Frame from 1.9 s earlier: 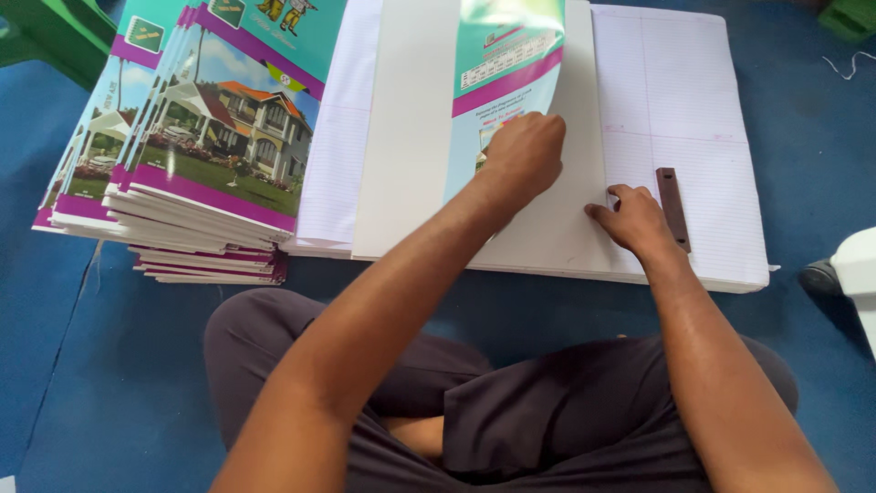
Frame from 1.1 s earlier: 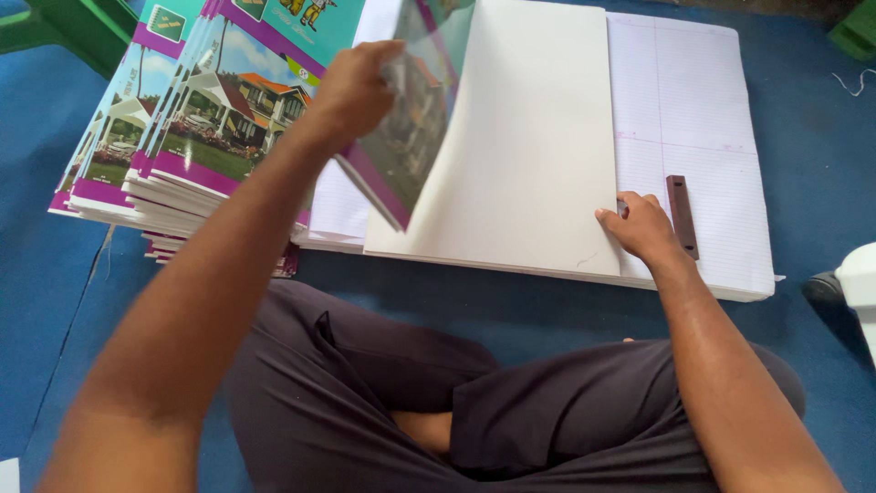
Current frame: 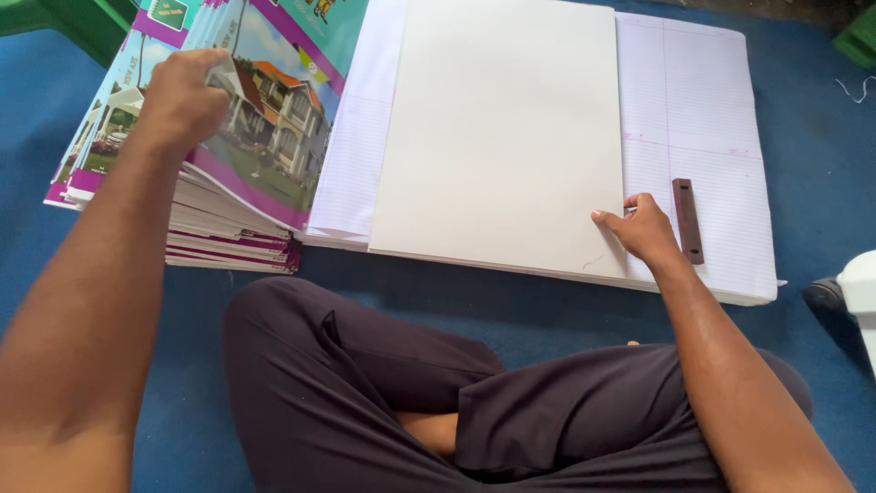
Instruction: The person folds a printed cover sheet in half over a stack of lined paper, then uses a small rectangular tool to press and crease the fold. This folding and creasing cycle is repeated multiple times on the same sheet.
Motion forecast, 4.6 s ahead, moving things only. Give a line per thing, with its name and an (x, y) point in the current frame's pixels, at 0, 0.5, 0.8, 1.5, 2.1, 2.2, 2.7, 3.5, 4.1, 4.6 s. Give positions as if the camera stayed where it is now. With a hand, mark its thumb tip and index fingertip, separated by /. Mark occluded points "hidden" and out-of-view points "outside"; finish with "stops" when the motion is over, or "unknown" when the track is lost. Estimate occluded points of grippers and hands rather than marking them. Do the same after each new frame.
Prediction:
printed teal and purple cover sheet: (281, 71) (270, 69) (296, 53) stops
printed teal and purple cover sheet: (504, 130) (504, 130) (504, 130) (505, 128) (507, 113) (512, 120) (540, 128) (547, 133) (562, 133) (571, 100)
left hand: (208, 98)/(224, 51) (212, 96)/(216, 67) (272, 103)/(261, 76) (392, 177)/(366, 148) (397, 154)/(372, 136) (397, 159)/(376, 135) (424, 167)/(415, 137) (464, 181)/(449, 168) (468, 171)/(477, 142) (508, 122)/(498, 154)
right hand: (595, 217)/(628, 207) (594, 217)/(622, 206) (594, 217)/(622, 205) (605, 205)/(631, 184) (622, 190)/(635, 172) (624, 192)/(640, 171) (666, 161)/(651, 151) (618, 142)/(642, 118) (574, 159)/(571, 125) (547, 171)/(551, 144)

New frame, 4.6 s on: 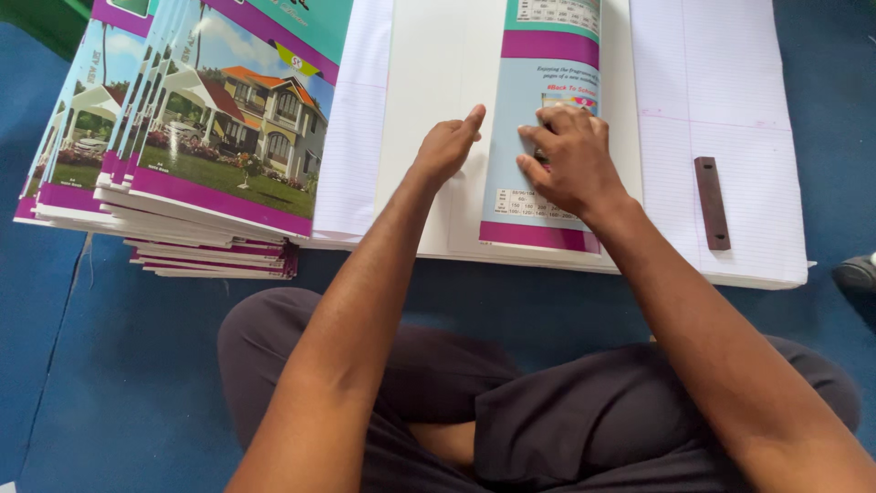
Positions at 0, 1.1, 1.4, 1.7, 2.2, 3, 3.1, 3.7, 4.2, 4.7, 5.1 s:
printed teal and purple cover sheet: (547, 82) (541, 77) (540, 80) (542, 84) (545, 85) (543, 88) (543, 88) (538, 96) stops
left hand: (482, 109)/(477, 141) (492, 132)/(484, 148) (487, 133)/(470, 128) (480, 138)/(459, 128) (469, 138)/(464, 130) (493, 136)/(496, 131) (503, 145)/(504, 134) (506, 146)/(504, 129) (513, 155)/(505, 132) stops
right hand: (522, 161)/(524, 132) (550, 99)/(570, 56) (547, 106)/(567, 64) (545, 109)/(565, 67) (544, 113)/(564, 71) (539, 119)/(559, 78) (540, 119)/(558, 79) (547, 107)/(562, 50) (545, 116)/(559, 70) (545, 118)/(573, 66) (547, 121)/(577, 71)

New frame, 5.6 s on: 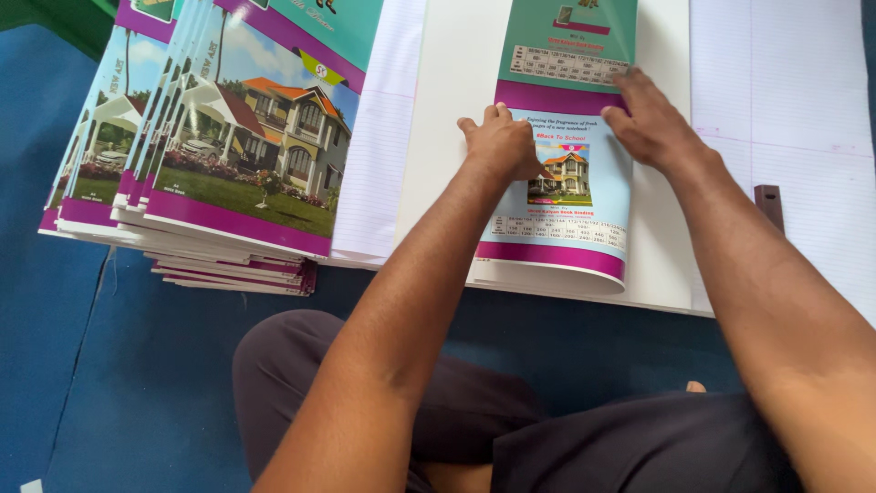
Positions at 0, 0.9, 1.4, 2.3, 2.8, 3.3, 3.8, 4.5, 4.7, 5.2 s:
printed teal and purple cover sheet: (563, 104) (551, 98) (552, 96) (554, 100) (558, 109) (562, 123) (568, 137) (577, 139) (579, 139) (573, 129)
dark brown rectangular creasing tool: (771, 212) (762, 229) (758, 194) (619, 145) (622, 91) (628, 41) outside outside outside outside
left hand: (545, 183)/(522, 138) (530, 184)/(509, 122) (530, 181)/(510, 116) (527, 180)/(512, 120) (529, 188)/(520, 127) (534, 206)/(533, 134) (540, 212)/(531, 151) (548, 224)/(533, 166) (550, 220)/(539, 161) (540, 214)/(532, 152)
right hand: (604, 109)/(616, 70) (734, 197)/(771, 201) (739, 196)/(753, 176) (630, 160)/(600, 149) (634, 112)/(605, 108) (630, 68)/(616, 70) (633, 20)/(630, 25) (664, 7)/outside (668, 9)/outside (659, 38)/(648, 11)

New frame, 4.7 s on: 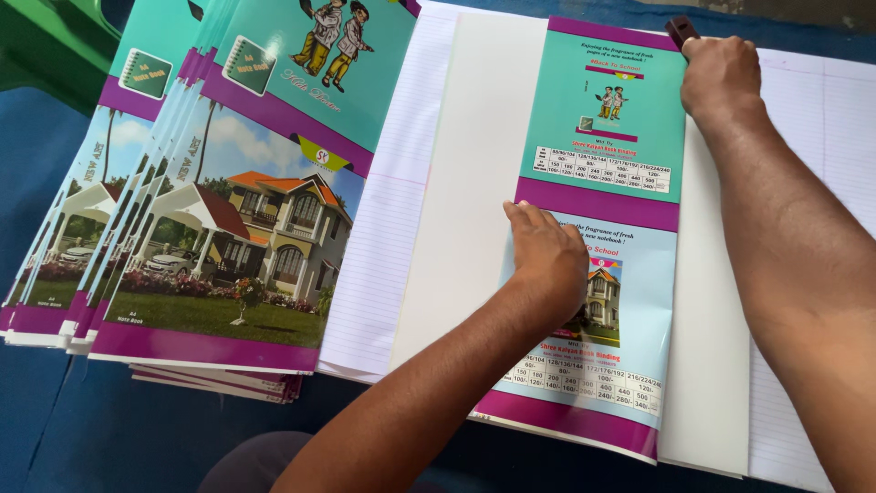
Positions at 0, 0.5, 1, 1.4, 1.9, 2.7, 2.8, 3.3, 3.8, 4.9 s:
printed teal and purple cover sheet: (598, 207) (592, 195) (587, 181) (583, 171) (576, 160) (574, 158) (575, 158) (570, 154) stops
dark brown rectangular creasing tool: (690, 42) (675, 80) (667, 122) (660, 157) (645, 216) (627, 310) (624, 322) (609, 354) (607, 365) (756, 282)
left hand: (564, 289)/(555, 226) (554, 281)/(548, 214) (552, 250)/(545, 199) (547, 222)/(540, 194) (546, 234)/(534, 183) (541, 235)/(532, 179) (544, 239)/(531, 178) (539, 228)/(526, 167) (557, 221)/(556, 201) (621, 276)/(562, 210)
right hand: (699, 70)/(692, 41) (689, 100)/(678, 71) (682, 132)/(663, 106) (670, 159)/(649, 136) (659, 217)/(631, 188) (641, 298)/(611, 271) (640, 311)/(608, 283) (621, 350)/(595, 316) (620, 354)/(596, 320) (736, 276)/(752, 246)

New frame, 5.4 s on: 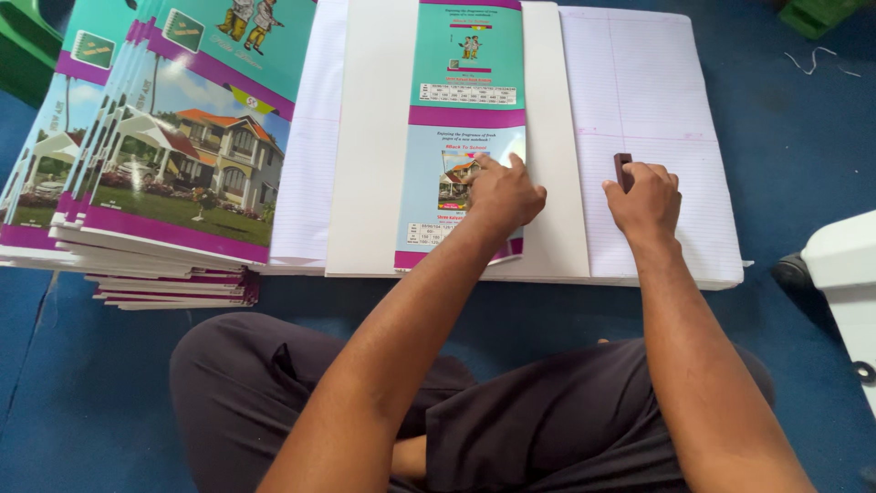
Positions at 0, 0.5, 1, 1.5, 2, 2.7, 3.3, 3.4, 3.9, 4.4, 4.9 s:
printed teal and purple cover sheet: (467, 119) (463, 104) (418, 79) (341, 97) (266, 95) (233, 93) (233, 85) stops
printed teal and purple cover sheet: (375, 126) (375, 126) (375, 126) (375, 126) (375, 126) (375, 126) (375, 126) (375, 126) (375, 126) (466, 129) (469, 125)
dark brown rectangular creasing tool: (627, 185) (604, 189) stops
left hand: (530, 189)/(507, 153) (509, 151)/(513, 145) (421, 109)/(430, 103) (296, 96)/(304, 60) (216, 107)/(225, 69) (182, 120)/(180, 82) (253, 126)/(236, 101) (291, 140)/(274, 112) (378, 202)/(351, 187) stops
right hand: (606, 186)/(627, 173) (562, 190)/(584, 179) (565, 188)/(588, 179) (568, 188)/(591, 177) (573, 189)/(596, 178) (579, 191)/(601, 178) (577, 190)/(601, 178) (577, 190)/(601, 175) (574, 190)/(596, 194) (578, 186)/(600, 170) (579, 183)/(592, 165)

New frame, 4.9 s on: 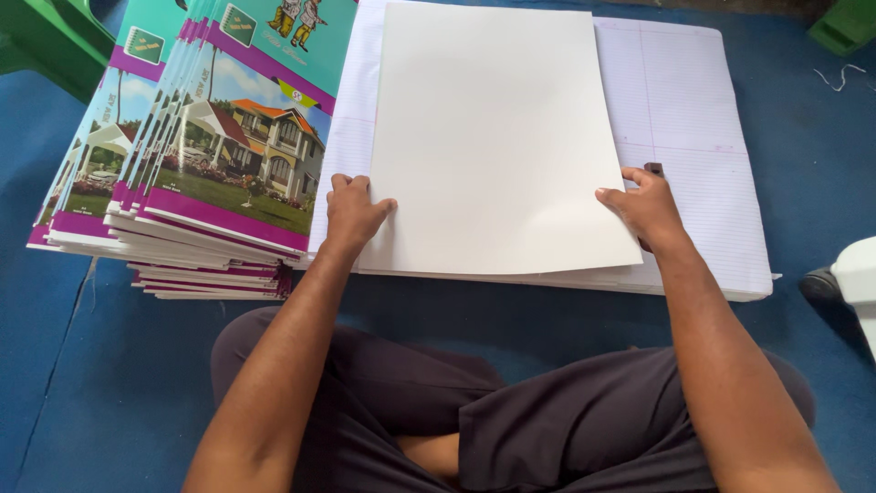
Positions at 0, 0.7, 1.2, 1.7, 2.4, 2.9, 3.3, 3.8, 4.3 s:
printed teal and purple cover sheet: (494, 131) (496, 122) (496, 119) (491, 130) (506, 125) (519, 133) (537, 138) (535, 141) (517, 143)
left hand: (394, 204)/(369, 188) (373, 169)/(369, 191) (369, 159)/(372, 168) (378, 180)/(362, 157) (401, 203)/(399, 198) (403, 190)/(395, 178) (420, 197)/(414, 183) (432, 198)/(425, 182) (437, 200)/(431, 191)
right hand: (599, 193)/(612, 176) (600, 187)/(594, 175) (599, 189)/(597, 179) (593, 190)/(592, 176) (600, 188)/(605, 175) (635, 184)/(641, 150) (666, 150)/(650, 129) (638, 146)/(635, 111) (573, 165)/(582, 122)

